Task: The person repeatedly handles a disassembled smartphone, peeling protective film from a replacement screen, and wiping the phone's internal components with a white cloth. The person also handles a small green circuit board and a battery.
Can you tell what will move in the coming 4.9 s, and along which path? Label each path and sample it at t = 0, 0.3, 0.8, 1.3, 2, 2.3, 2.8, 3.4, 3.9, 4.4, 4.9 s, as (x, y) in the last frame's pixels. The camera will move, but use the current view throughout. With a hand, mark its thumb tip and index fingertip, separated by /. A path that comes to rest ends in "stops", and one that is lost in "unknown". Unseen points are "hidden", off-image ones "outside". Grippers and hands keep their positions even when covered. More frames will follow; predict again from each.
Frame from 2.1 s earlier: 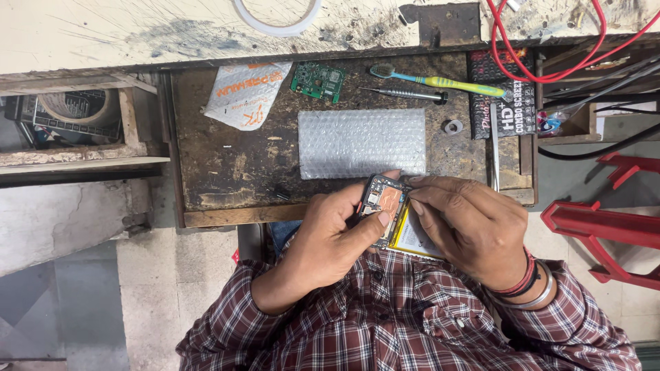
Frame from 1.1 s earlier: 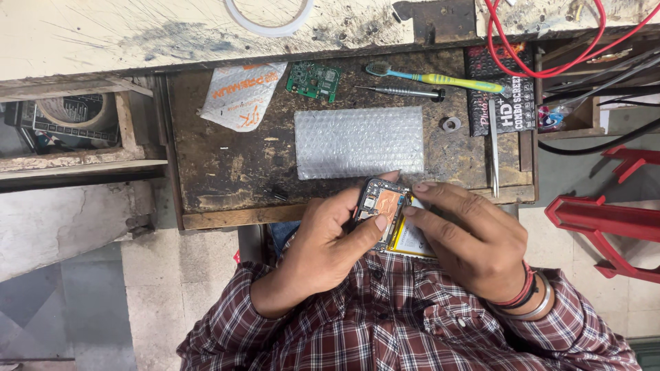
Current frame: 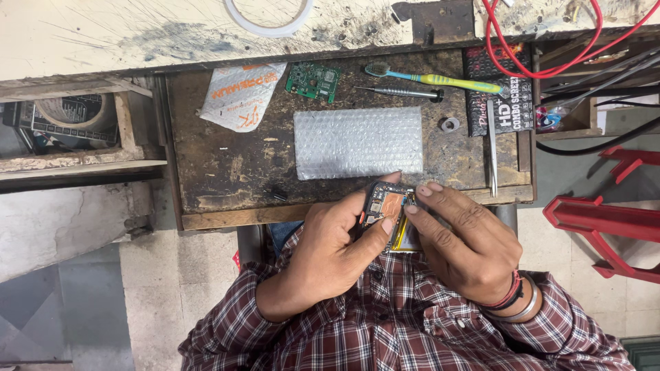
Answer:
disassembled smartphone: (397, 220) (397, 218) (398, 215) (400, 213) (402, 218) (402, 220) (404, 228) (401, 232) stops
right hand: (422, 217)/(413, 205) (421, 213)/(414, 198) (419, 210)/(416, 193) (420, 209)/(416, 191) (419, 199)/(425, 190) (420, 199)/(424, 191) (418, 209)/(424, 198) (419, 215)/(423, 200) stops

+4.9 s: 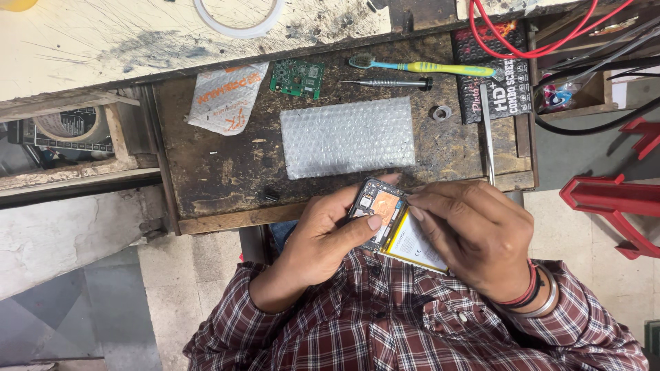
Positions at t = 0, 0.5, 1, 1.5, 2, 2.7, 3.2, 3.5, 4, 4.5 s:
disassembled smartphone: (400, 227) (403, 224) (408, 219) (404, 216) (403, 215) (398, 211) (399, 211) (399, 212) (400, 196) (406, 220)
left hand: (381, 219)/(394, 181) (382, 210)/(392, 180) (385, 202)/(393, 172) (384, 202)/(393, 171) (386, 202)/(396, 172) (383, 202)/(393, 172) (385, 203)/(393, 171) (384, 205)/(393, 171) (370, 191)/(377, 154) (374, 245)/(380, 185)
right hand: (416, 210)/(419, 196) (415, 200)/(415, 189) (418, 193)/(418, 183) (416, 211)/(408, 186) (416, 216)/(405, 185) (412, 228)/(401, 185) (420, 226)/(408, 185) (419, 228)/(404, 187) (424, 230)/(412, 184) (444, 221)/(428, 201)

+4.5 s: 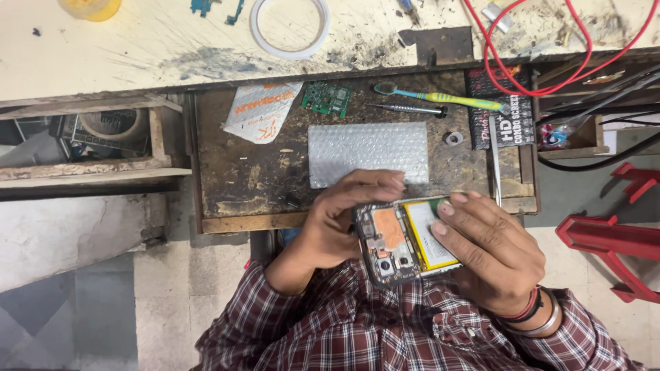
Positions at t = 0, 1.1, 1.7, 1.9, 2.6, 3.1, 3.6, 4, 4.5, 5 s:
disassembled smartphone: (415, 236) (396, 256) (389, 271) (389, 273) (387, 274) (387, 277) (382, 271) (381, 246) (368, 258) (365, 263)
left hand: (384, 258)/(393, 200) (384, 257)/(372, 235) (371, 267)/(362, 245) (371, 270)/(362, 248) (373, 273)/(359, 252) (368, 273)/(357, 252) (375, 267)/(364, 244) (371, 247)/(371, 233) (349, 248)/(343, 247) (348, 253)/(342, 252)
right hand: (450, 240)/(437, 219) (423, 254)/(409, 234) (433, 262)/(405, 241) (429, 264)/(404, 244) (426, 262)/(402, 245) (428, 262)/(402, 248) (419, 260)/(397, 242) (393, 272)/(391, 245) (404, 267)/(393, 256) (398, 271)/(388, 264)

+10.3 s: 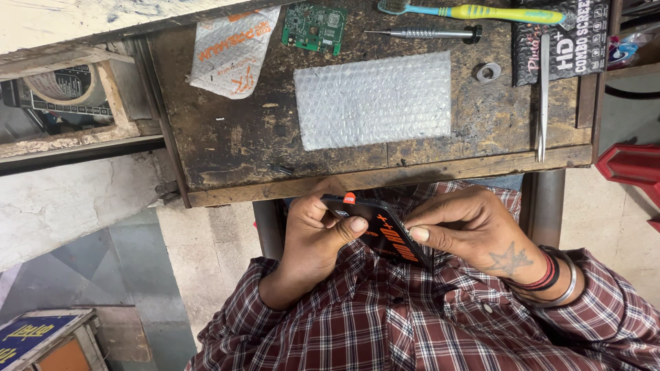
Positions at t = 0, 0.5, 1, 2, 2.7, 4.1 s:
left hand: (366, 221)/(358, 222) (366, 222)/(357, 223) (366, 222)/(356, 224) (366, 221)/(356, 223) (364, 219)/(355, 220) (376, 232)/(364, 215)
right hand: (416, 236)/(407, 229) (418, 237)/(407, 229) (416, 238)/(406, 230) (417, 236)/(406, 228) (418, 244)/(408, 222) (424, 223)/(420, 211)

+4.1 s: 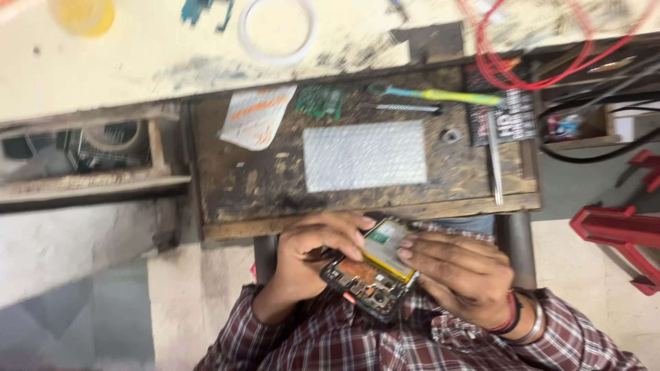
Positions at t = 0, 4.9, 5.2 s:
disassembled smartphone: (375, 268) (346, 166) (351, 155)
red charging cable with white plug: (521, 85) (590, 6) outside
left hand: (368, 272)/(357, 254) (335, 168)/(339, 155) (340, 160)/(340, 145)
right hand: (411, 264)/(407, 251) outside (515, 130)/(508, 95)

